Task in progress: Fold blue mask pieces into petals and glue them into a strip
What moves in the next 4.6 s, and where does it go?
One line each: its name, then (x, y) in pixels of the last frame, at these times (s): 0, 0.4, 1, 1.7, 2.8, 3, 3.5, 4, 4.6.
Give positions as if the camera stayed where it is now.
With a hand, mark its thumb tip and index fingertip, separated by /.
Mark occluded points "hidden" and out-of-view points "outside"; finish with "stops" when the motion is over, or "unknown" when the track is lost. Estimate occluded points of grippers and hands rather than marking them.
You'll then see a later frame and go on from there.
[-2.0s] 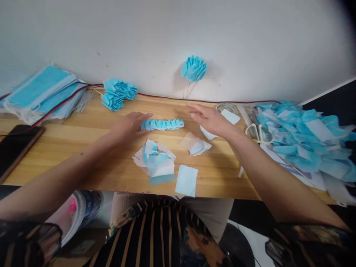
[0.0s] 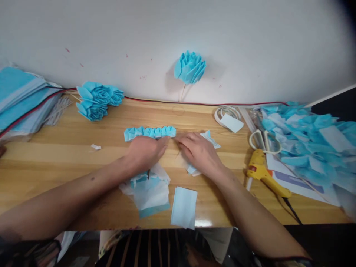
pile of cut mask pieces: (148, 190) (148, 190) (148, 190) (148, 190) (148, 190) (148, 190) (150, 191) (148, 171) (149, 185)
translucent folded mask piece: (191, 167) (191, 167) (191, 167) (191, 167) (191, 167) (191, 167) (195, 160) (198, 163) (198, 163)
left hand: (164, 146)/(164, 141) (163, 147)/(159, 153) unknown
right hand: (184, 144)/(174, 141) (188, 139)/(178, 133) (185, 127)/(177, 124) (169, 128)/(167, 131) (215, 145)/(205, 136) (227, 164)/(218, 155) (202, 163)/(200, 167) (222, 158)/(227, 134) (224, 171)/(217, 156)

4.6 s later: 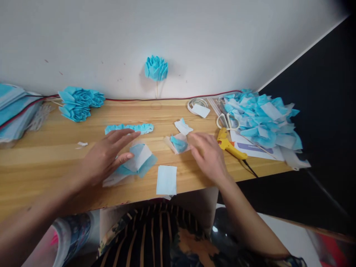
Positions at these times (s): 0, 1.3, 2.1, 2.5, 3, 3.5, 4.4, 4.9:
white and blue mask petal: (183, 127) (134, 126) (136, 126) (138, 134) (141, 133) (138, 121) (136, 122) (141, 125)
left hand: (131, 152)/(140, 134) (131, 117)/(132, 124) (128, 118)/(130, 126) (134, 129)/(134, 134) (133, 123)/(130, 135) (129, 118)/(128, 123) (131, 122)/(130, 131) (139, 129)/(139, 132)
right hand: (193, 144)/(188, 134) (148, 122)/(146, 115) (145, 116)/(142, 106) (139, 135)/(131, 124) (140, 128)/(137, 112) (142, 122)/(142, 105) (140, 127)/(132, 125) (141, 127)/(140, 128)

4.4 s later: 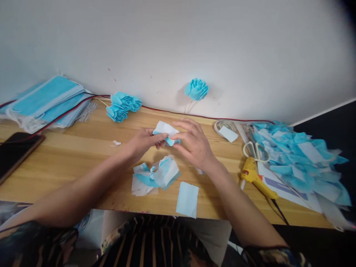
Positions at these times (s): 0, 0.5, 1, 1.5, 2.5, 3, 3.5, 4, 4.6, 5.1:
white and blue mask petal: (166, 133) (170, 136) (172, 137) (176, 139) (175, 144) (176, 141) (182, 138) (188, 136) (185, 136) (195, 131)
left hand: (171, 135)/(165, 142) (176, 144)/(171, 144) unknown
right hand: (176, 142)/(171, 139) (176, 141)/(175, 142) (174, 142)/(173, 138) (179, 141)/(181, 126) (183, 143)/(179, 146) (187, 136)/(183, 126) (179, 140)/(180, 133) (187, 140)/(185, 124) (189, 135)/(185, 125) (196, 131)/(196, 119)

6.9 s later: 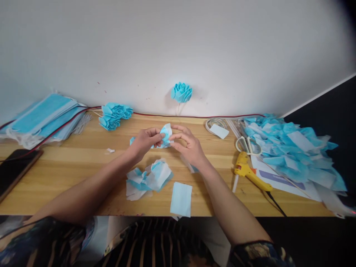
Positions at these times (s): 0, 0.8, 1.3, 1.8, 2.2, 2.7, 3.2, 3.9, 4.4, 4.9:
white and blue mask petal: (165, 135) (168, 136) (167, 137) (168, 137) (170, 135) (174, 139) (176, 143) stops
yellow hot glue gun: (248, 172) (248, 172) (248, 172) (248, 171) (284, 162) (211, 149) (210, 151) (207, 151) (216, 159) (206, 159)
left hand: (168, 135)/(162, 141) (171, 137)/(166, 142) (167, 136)/(161, 143) (166, 135)/(161, 144) (169, 136)/(163, 145) (171, 141)/(165, 150) (172, 144)/(166, 154) stops
right hand: (170, 143)/(169, 141) (171, 140)/(169, 131) (200, 132)/(197, 118) (256, 181)/(248, 165) (261, 164)/(257, 159) (205, 151)/(194, 143) (203, 154)/(193, 152) (198, 155)/(190, 145) (203, 166)/(202, 142) (197, 165)/(192, 146)

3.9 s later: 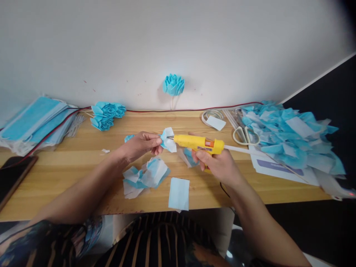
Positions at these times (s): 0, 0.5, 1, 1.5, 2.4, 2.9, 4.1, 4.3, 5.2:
yellow hot glue gun: (201, 145) (210, 153) (200, 153) (198, 164) (233, 161) stops
left hand: (165, 141)/(160, 152) (164, 140)/(160, 150) (164, 141)/(160, 151) (163, 138)/(159, 150) (165, 138)/(161, 147) (165, 136)/(164, 145) (164, 131)/(159, 137) (165, 133)/(161, 138) (168, 140)/(165, 145)
right hand: (192, 150)/(184, 140) (198, 160)/(196, 136) (192, 160)/(187, 140) (198, 163)/(198, 139) (169, 140)/(171, 116) (170, 137)/(166, 118) (167, 145)/(168, 137) (168, 144)/(172, 127) (171, 141)/(173, 123)

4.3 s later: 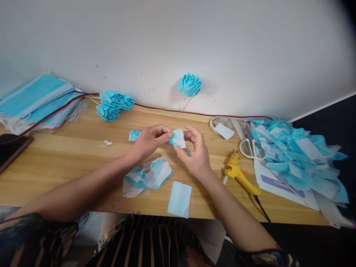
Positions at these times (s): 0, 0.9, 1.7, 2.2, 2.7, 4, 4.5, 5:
white and blue mask petal: (177, 138) (179, 138) (182, 146) (175, 135) (176, 135) (180, 142) (175, 144) (174, 143)
left hand: (178, 134)/(171, 139) (179, 141)/(173, 146) (179, 143)/(174, 147) (174, 133)/(168, 140) (176, 134)/(168, 139) (180, 141)/(172, 147) (173, 131)/(169, 148) (177, 145)/(172, 145)
right hand: (176, 146)/(183, 129) (180, 143)/(184, 125) (181, 141)/(183, 125) (187, 142)/(183, 136) (245, 174)/(240, 162) (188, 158)/(184, 151) (184, 152)/(181, 153) (207, 159)/(202, 147)

